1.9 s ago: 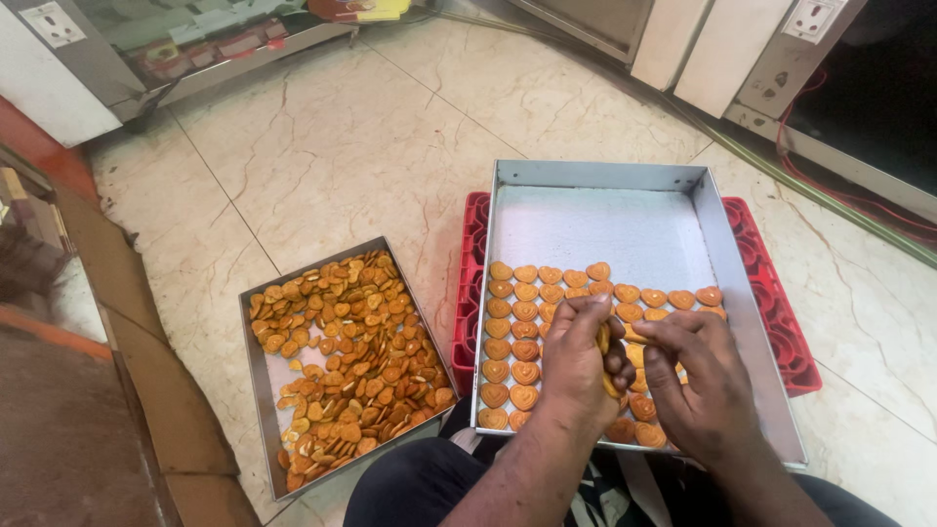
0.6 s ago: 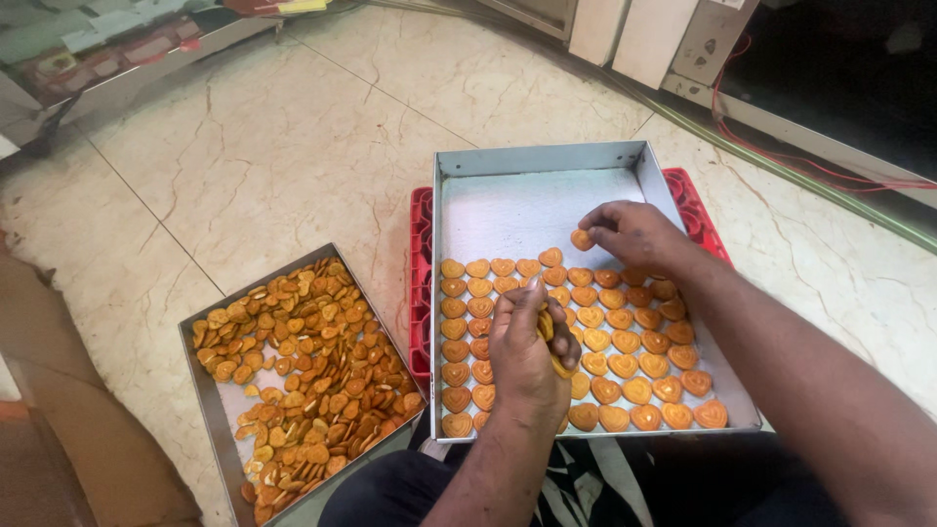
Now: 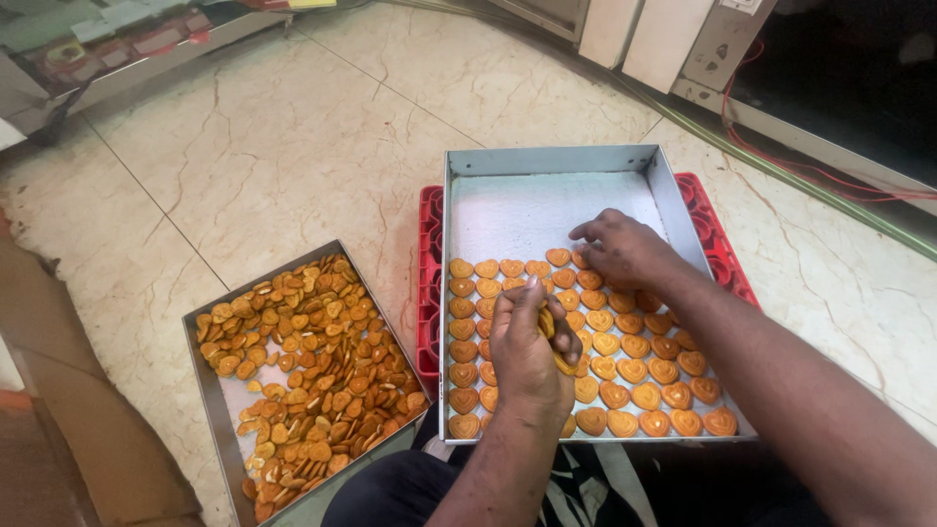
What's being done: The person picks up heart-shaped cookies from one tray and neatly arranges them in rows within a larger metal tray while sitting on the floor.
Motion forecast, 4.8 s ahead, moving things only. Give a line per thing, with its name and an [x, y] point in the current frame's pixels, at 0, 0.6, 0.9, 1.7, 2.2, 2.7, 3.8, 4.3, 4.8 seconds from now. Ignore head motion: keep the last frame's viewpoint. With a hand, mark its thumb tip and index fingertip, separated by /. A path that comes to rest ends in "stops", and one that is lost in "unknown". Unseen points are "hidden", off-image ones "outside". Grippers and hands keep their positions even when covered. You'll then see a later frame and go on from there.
first handful of cookies: [558, 337] [501, 315] [487, 309] [490, 305] [491, 309] [491, 307] [534, 321] [539, 323] [514, 317]
heart-shaped cookie: hidden [517, 343] [515, 334] [616, 245] [610, 266] stops
heart-shaped cookie: hidden hidden hidden hidden hidden hidden [642, 239] [636, 267] [634, 268]
left hand: [531, 283]/[535, 294] [467, 269]/[483, 277] [440, 273]/[471, 275] [469, 272]/[477, 280] [469, 274]/[483, 279] [463, 275]/[486, 274] [527, 270]/[531, 278] [533, 273]/[538, 281] [488, 270]/[514, 280]
right hand: [581, 253]/[576, 240] [560, 261]/[549, 251] [542, 272]/[540, 257] [624, 239]/[616, 236] [622, 263]/[616, 257] [617, 267]/[612, 259] [648, 242]/[636, 228] [641, 261]/[635, 257] [640, 264]/[640, 263]

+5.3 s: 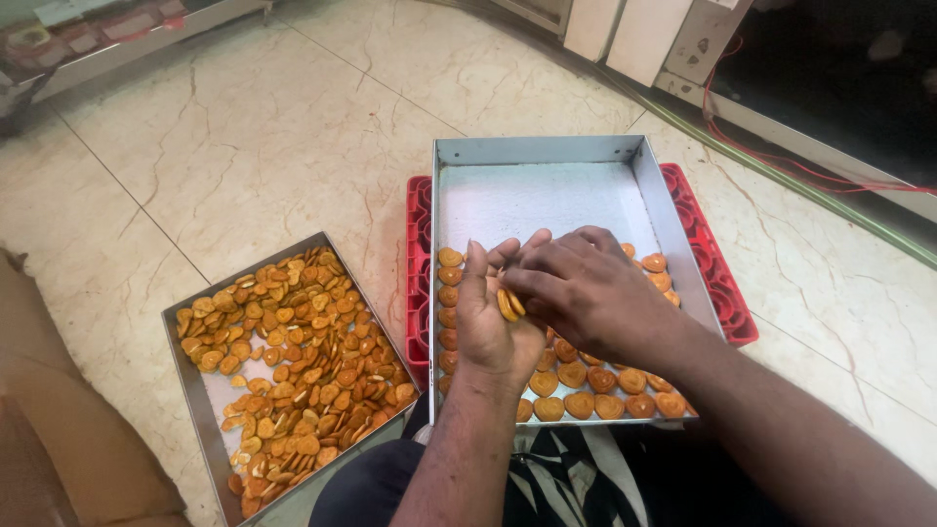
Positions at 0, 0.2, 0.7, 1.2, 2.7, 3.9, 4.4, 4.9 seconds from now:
first handful of cookies: [508, 303] [513, 306] [526, 299] [530, 304] [486, 297] hidden hidden hidden
heart-shaped cookie: hidden hidden [530, 296] [646, 224] [638, 250] stops
heart-shaped cookie: hidden hidden hidden hidden [487, 285] [453, 244] stops
heart-shaped cookie: hidden hidden hidden hidden [486, 308] [386, 293] [388, 292] [395, 289]
left hand: [467, 253]/[515, 246] [490, 251]/[522, 254] [501, 255]/[523, 268] [527, 257]/[533, 272] [431, 251]/[477, 243] [353, 254]/[370, 258] [337, 257]/[373, 251] [318, 264]/[381, 228]
right hand: [526, 311]/[507, 278] [532, 308]/[524, 289] [547, 320]/[531, 281] [641, 222]/[652, 215] [509, 316]/[503, 283] [459, 240]/[460, 234] [456, 245]/[455, 235] [409, 296]/[401, 273]

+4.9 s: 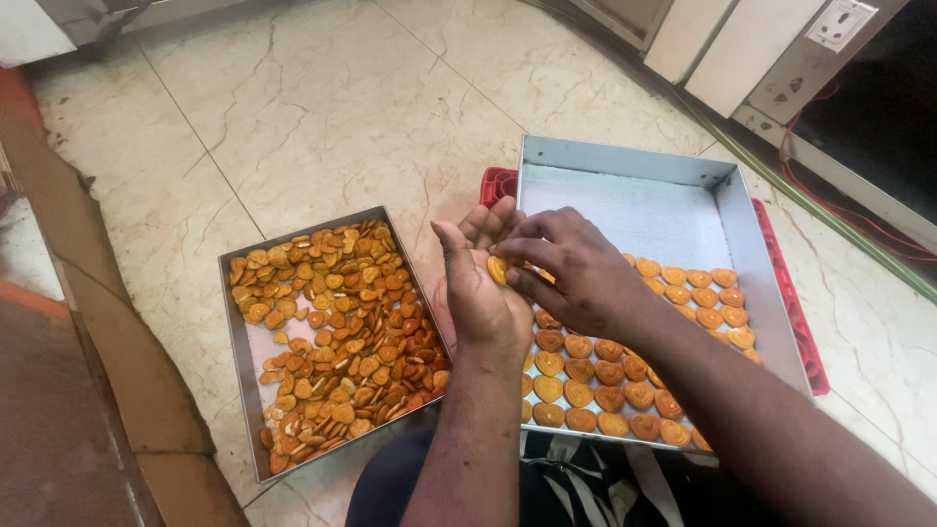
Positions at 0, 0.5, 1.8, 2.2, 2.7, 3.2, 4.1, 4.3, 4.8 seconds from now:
second handful of cookies: hidden hidden hidden hidden [326, 354] [307, 339] [609, 285] [656, 316] [632, 324]
heart-shaped cookie: [498, 269] [569, 226] [551, 238] stops
left hand: [432, 232]/[488, 209] [441, 229]/[477, 223] [445, 219]/[451, 221] [359, 237]/[338, 242] [366, 355]/[338, 348] [296, 317]/[278, 324] [631, 249]/[612, 246] [674, 283]/[666, 292] [603, 269]/[654, 285]
right hand: [510, 279]/[503, 255] [577, 228]/[583, 219] [571, 259]/[572, 234] [631, 430]/[630, 395] [620, 443]/[621, 420] [622, 433]/[628, 413] [657, 366]/[659, 324] [689, 331]/[706, 279] [662, 329]/[684, 297]

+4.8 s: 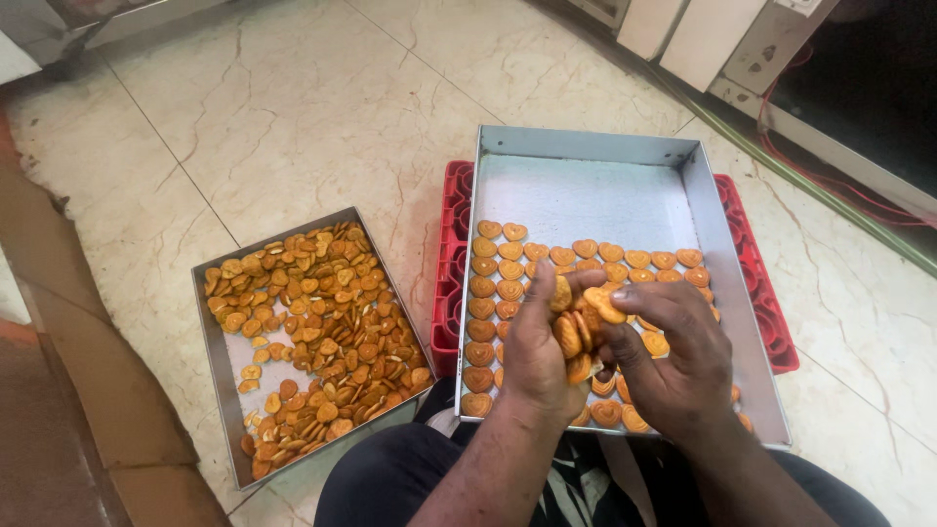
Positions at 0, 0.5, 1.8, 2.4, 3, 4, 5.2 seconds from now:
second handful of cookies: [578, 322] [462, 292] [445, 284] [451, 282] [449, 283] [442, 279] [437, 267]
heart-shaped cookie: [605, 303] [594, 193] [535, 238] [527, 240] [516, 243] stops
heart-shaped cookie: hidden hidden hidden [502, 240] [559, 239] hidden hidden
left hand: [544, 267]/[601, 279] [425, 253]/[445, 240] [397, 251]/[427, 238] [410, 246]/[435, 237] [407, 247]/[433, 239] [395, 250]/[424, 240] [390, 254]/[410, 229]
right hand: [603, 327]/[622, 293] [605, 193]/[605, 168] [531, 226]/[538, 219] [505, 254]/[512, 236] [566, 232]/[566, 229] [480, 317]/[471, 283] [472, 269]/[471, 260]

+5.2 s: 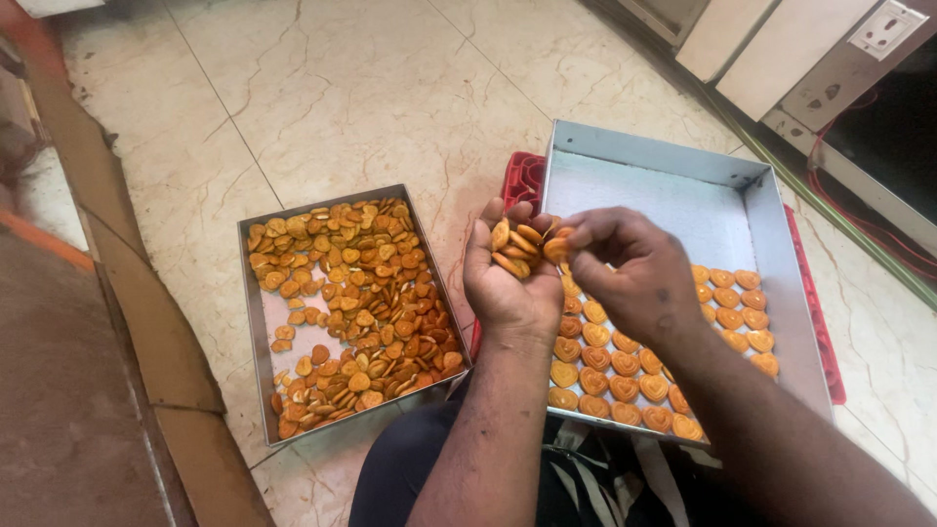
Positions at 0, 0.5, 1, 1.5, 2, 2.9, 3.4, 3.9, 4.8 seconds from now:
second handful of cookies: [517, 247] [526, 250] [556, 267] [550, 267] [550, 265] [546, 257] [551, 252] [559, 272] [564, 287]
heart-shaped cookie: hidden hidden hidden [657, 208] [645, 241] stops
heart-shaped cookie: hidden hidden hidden hidden hidden hidden hidden [588, 240] [689, 231]
left hand: [474, 228]/[498, 206] [477, 224]/[523, 201] [536, 211]/[563, 215] [524, 223]/[550, 226] [525, 220]/[549, 223] [523, 218]/[526, 223] [539, 216]/[552, 223] [536, 216]/[547, 222] [552, 222]/[548, 227]
right hand: [572, 250]/[572, 242] [536, 247]/[527, 215] [561, 243]/[562, 228] [669, 205]/[670, 197] [655, 236]/[655, 228] [564, 291]/[564, 249] [559, 282]/[559, 249] [605, 250]/[597, 234] [687, 233]/[693, 210]

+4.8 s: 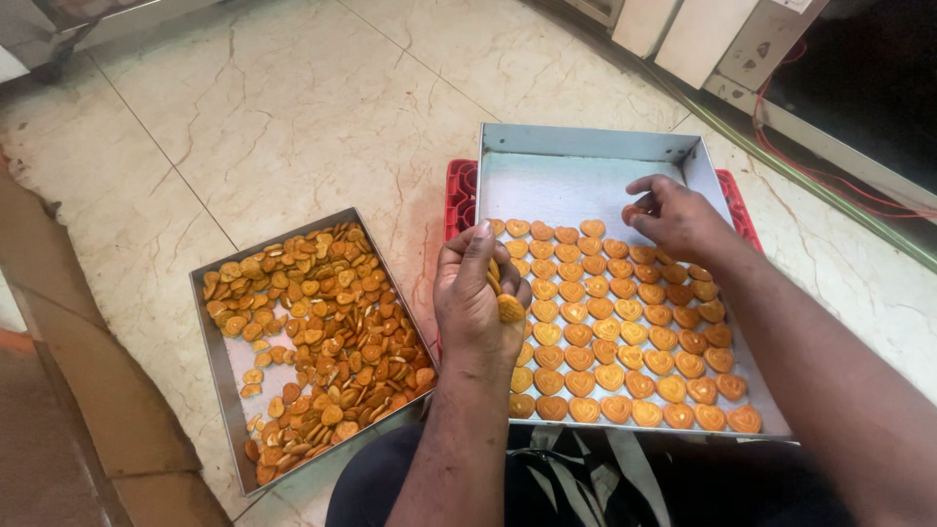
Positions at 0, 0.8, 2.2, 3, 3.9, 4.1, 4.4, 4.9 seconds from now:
second handful of cookies: [504, 294] [500, 293] [529, 285] [524, 283] [534, 278] [524, 266] [521, 265] [536, 277]
heart-shaped cookie: [632, 214] [614, 227] stops
heart-shaped cookie: hidden hidden hidden hidden [542, 276] [564, 279] [675, 212] [668, 238]
left hand: [480, 231]/[480, 235] [477, 229]/[478, 233] [520, 240]/[515, 245] [509, 239]/[510, 250] [518, 237]/[519, 242] [538, 240]/[533, 241] stops
right hand: [630, 217]/[634, 192] [611, 232]/[600, 220] [665, 225]/[658, 216] [656, 235]/[650, 223] [556, 283]/[555, 266] [569, 295]/[571, 284] [669, 211]/[672, 207] [680, 231]/[672, 226]

